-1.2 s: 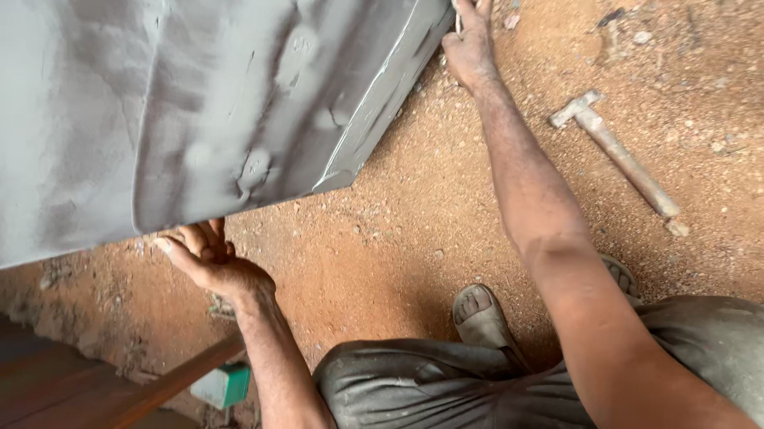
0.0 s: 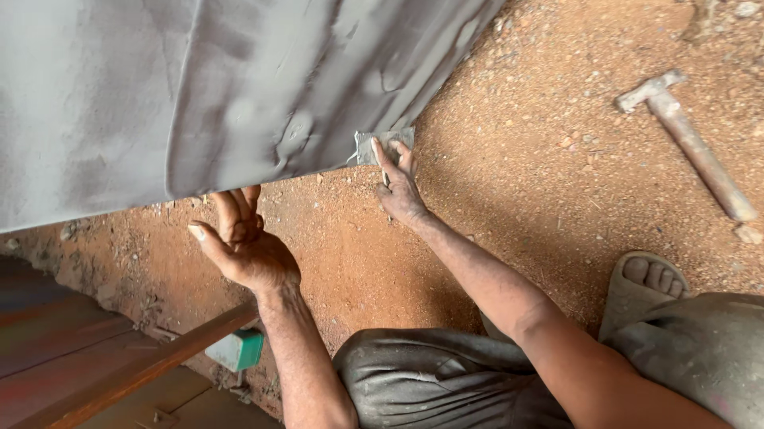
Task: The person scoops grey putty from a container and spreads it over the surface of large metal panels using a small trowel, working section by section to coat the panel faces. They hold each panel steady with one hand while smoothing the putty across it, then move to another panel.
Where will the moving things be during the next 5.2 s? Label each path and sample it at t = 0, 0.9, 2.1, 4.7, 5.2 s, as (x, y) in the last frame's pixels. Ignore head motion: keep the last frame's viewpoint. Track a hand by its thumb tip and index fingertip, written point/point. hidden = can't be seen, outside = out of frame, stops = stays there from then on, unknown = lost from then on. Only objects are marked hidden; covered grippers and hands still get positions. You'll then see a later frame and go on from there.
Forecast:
wide putty trowel: (384, 148) (353, 214) outside hidden hidden
left hand: (191, 230)/(206, 173) (136, 270)/(181, 197) outside/(55, 230) unknown
right hand: (379, 186)/(371, 136) (381, 234)/(353, 203) outside unknown

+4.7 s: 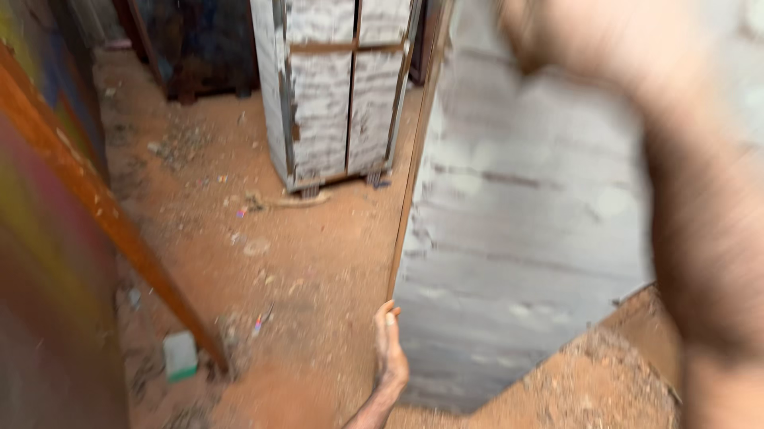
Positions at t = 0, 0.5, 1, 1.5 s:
wide putty trowel: hidden (395, 354) (330, 324) (355, 223)
left hand: (387, 318)/(390, 304) (365, 420)/(359, 426) (267, 366)/(276, 368) (225, 260)/(237, 265)

